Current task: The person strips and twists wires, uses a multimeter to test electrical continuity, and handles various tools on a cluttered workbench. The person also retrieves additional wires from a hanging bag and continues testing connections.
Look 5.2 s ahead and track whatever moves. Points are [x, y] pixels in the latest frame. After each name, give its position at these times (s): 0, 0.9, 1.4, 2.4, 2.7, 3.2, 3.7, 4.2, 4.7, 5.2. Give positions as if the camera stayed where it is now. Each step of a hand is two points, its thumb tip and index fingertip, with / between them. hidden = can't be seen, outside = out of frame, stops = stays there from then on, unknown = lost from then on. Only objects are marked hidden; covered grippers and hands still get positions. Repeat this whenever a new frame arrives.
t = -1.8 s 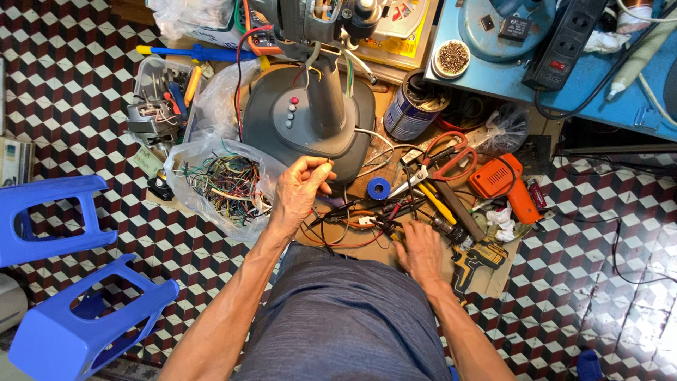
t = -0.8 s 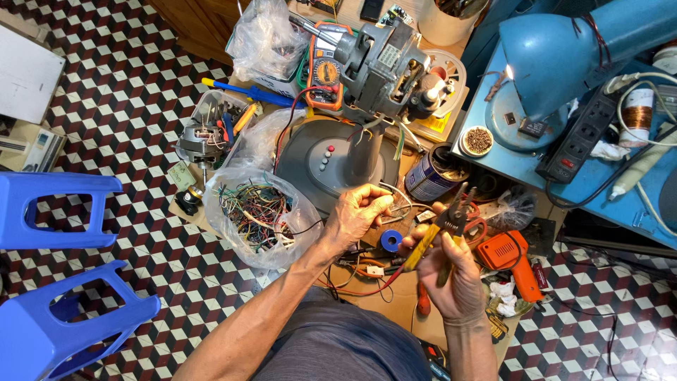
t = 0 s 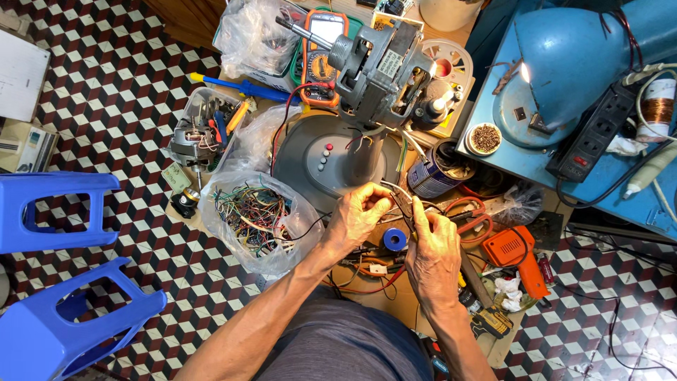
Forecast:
yellow-handled wire stripper pliers: [408, 220] [411, 220] [413, 222] [408, 225] [398, 227] [398, 228] [396, 229] [497, 260] [434, 222] [428, 240]
thin black wire: [370, 201] [372, 203] [374, 205] [371, 210] [367, 219] [369, 221] [365, 224] [368, 236] [372, 225] [361, 232]
left hand: [389, 202]/[389, 196] [389, 201]/[391, 197] [392, 202]/[390, 199] [388, 207]/[385, 211] [385, 210]/[385, 215] [385, 212]/[387, 218] [381, 216]/[383, 219] [391, 234]/[395, 236] [381, 219]/[389, 217] [370, 229]/[375, 220]
right hand: [419, 237]/[417, 196] [413, 239]/[422, 202] [414, 236]/[419, 221] [412, 240]/[415, 228] [393, 235]/[395, 233] [389, 231]/[386, 244] [387, 235]/[387, 258] [492, 260]/[482, 266] [407, 233]/[407, 221] [416, 245]/[411, 244]

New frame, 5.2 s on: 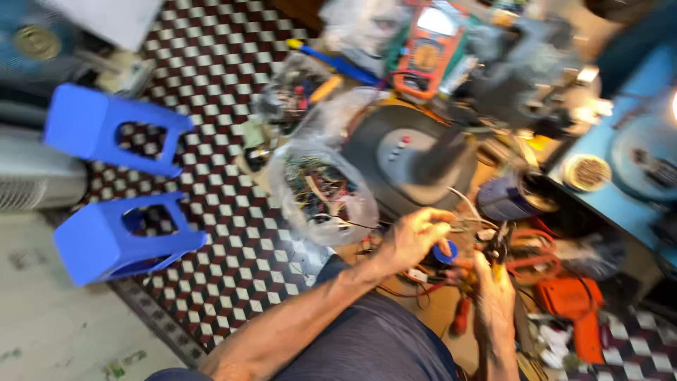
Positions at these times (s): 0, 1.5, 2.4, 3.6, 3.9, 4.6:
yellow-handled wire stripper pliers: [498, 254] [448, 266] stops
clear plastic bag of scrap wires: [322, 194] [326, 181] [322, 187] [320, 183] [321, 180] [346, 191]
thin black wire: [428, 224] [304, 189] hidden hidden hidden hidden
short dark wire: hidden hidden hidden [306, 164] [308, 169] [398, 216]
left hand: [441, 225]/[446, 217] [304, 190]/[309, 185] [284, 172]/[280, 166] [277, 164]/[280, 163] [284, 170]/[291, 169] [346, 181]/[348, 176]
right hand: [476, 256]/[469, 254] [315, 205]/[320, 204] [308, 183]/[312, 170] [313, 182]/[321, 171] [305, 186]/[312, 172] [413, 221]/[414, 221]

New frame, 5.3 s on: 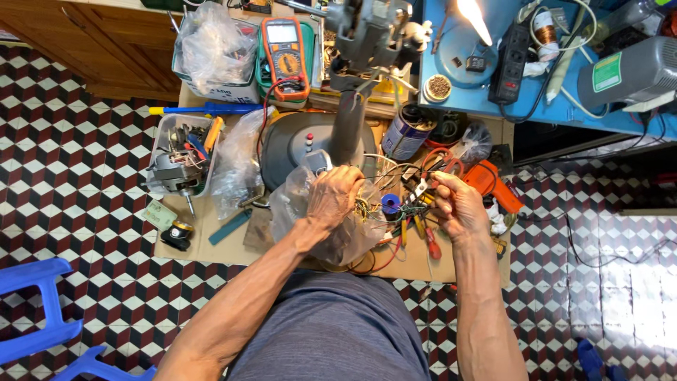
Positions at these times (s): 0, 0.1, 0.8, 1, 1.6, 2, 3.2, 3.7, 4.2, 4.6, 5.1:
clear plastic bag of scrap wires: [323, 215] [326, 212] [333, 217] [331, 217] [331, 217] [331, 217] [328, 235] [315, 233] [290, 246] stops
red-handled scissors: [437, 168] [437, 168] [437, 168] [437, 168] [437, 168] [437, 168] [437, 168] [437, 168] [437, 168] [433, 153] [466, 180]
short dark wire: [415, 173] [417, 168] [433, 156] [446, 159] [421, 149] [415, 151] [388, 167] [342, 149] [339, 152] [343, 159] [343, 168]
left hand: [361, 183]/[358, 181] [364, 178]/[361, 176] [399, 189]/[396, 186] [440, 168]/[436, 165] [417, 155]/[413, 150] [412, 158]/[408, 154] [384, 166]/[383, 165] [336, 151]/[331, 145] [338, 156]/[337, 151] [338, 154]/[343, 153] [343, 173]/[344, 165]
right hand: [441, 174]/[437, 176] [442, 166]/[441, 168] [472, 133]/[460, 143] [473, 133]/[462, 150] [434, 146]/[426, 142] [424, 149]/[418, 149] [472, 203]/[466, 204] [407, 238]/[407, 229] [399, 223]/[408, 220] [434, 163]/[432, 157] [474, 195]/[473, 181]

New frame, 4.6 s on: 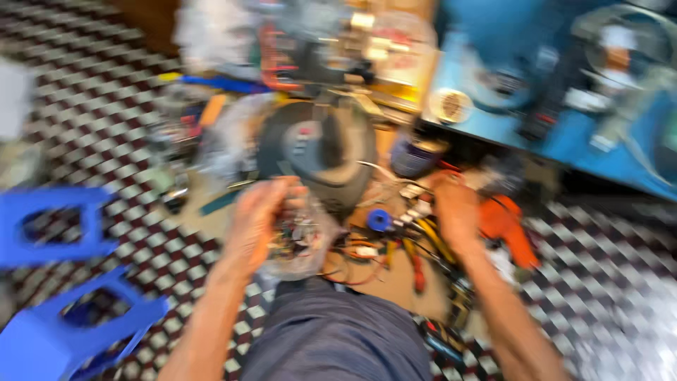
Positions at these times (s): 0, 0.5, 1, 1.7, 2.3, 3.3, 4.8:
yellow-handled wire stripper pliers: [397, 243] [397, 243] [397, 243] [397, 243] [397, 243] [397, 243] [345, 229]
red-handled scissors: [428, 196] [450, 241] [366, 304] [346, 270] [347, 264] [459, 246] [447, 260]
short dark wire: [288, 188] [291, 196] [319, 197] [325, 206] [330, 210] [313, 188] [320, 218]
left hand: [279, 184]/[294, 181] [285, 203]/[297, 192] [326, 198]/[320, 194] [331, 211]/[328, 208] [332, 217]/[334, 209] [309, 181]/[311, 174] [322, 221]/[322, 215]
right hand: [441, 202]/[443, 195] [473, 254]/[480, 237] [368, 299]/[376, 289] [350, 256]/[357, 277] [348, 252]/[356, 274] [460, 250]/[479, 245] [360, 252]/[357, 222]

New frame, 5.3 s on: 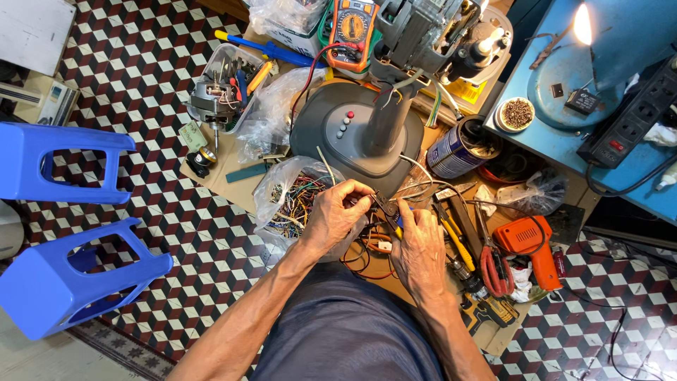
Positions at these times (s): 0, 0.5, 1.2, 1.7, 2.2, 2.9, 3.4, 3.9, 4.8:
yellow-handled wire stripper pliers: [391, 219] [392, 218] [390, 220] [388, 220] [388, 214] [441, 237] [437, 241] [432, 243] [420, 249]
short dark wire: [369, 197] [367, 196] [365, 197] [366, 196] [367, 188] [371, 195] [368, 194] [365, 218] hidden
left hand: [369, 200]/[371, 193] [370, 200]/[369, 193] [368, 200]/[368, 195] [368, 200]/[365, 195] [370, 193]/[368, 193] [369, 198]/[374, 195] [365, 196]/[372, 187] [301, 173]/[302, 169] [273, 148]/[274, 161]
right hand: [399, 238]/[403, 198] [399, 236]/[401, 206] [390, 237]/[400, 209] [393, 232]/[399, 222] [390, 227]/[388, 225] [438, 247]/[449, 251] [428, 255]/[450, 255] [383, 219]/[384, 211] [327, 213]/[325, 186]

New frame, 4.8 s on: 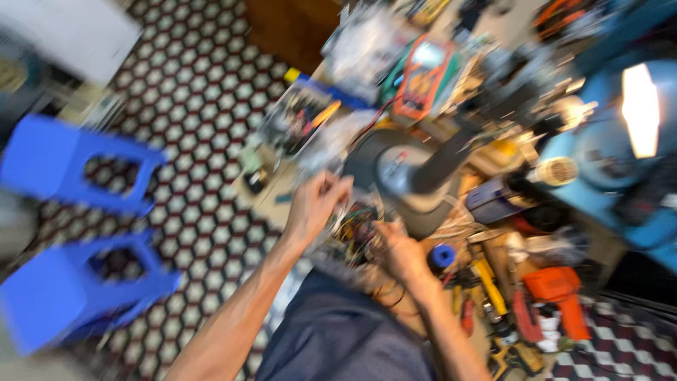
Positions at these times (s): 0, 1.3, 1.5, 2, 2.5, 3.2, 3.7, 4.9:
clear plastic bag of scrap wires: [351, 233] [350, 244] [356, 249] [375, 233] [379, 234] [390, 223] [388, 225] [354, 230]
thin pale wire: hidden [395, 216] [425, 204] [488, 172] [487, 145] [496, 135] [498, 138] hidden
left hand: [345, 183]/[340, 194] [358, 231]/[356, 227] [373, 213]/[371, 212] [434, 172]/[432, 172] [449, 153]/[445, 156] [446, 141]/[441, 144] [449, 142]/[446, 141] [322, 217]/[325, 218]
right hand: [371, 248]/[370, 223] [418, 219]/[406, 212] [479, 205]/[468, 195] [557, 160]/[554, 154] [575, 135]/[570, 133] [553, 126]/[544, 136] [562, 133]/[553, 140] [457, 297]/[472, 291]

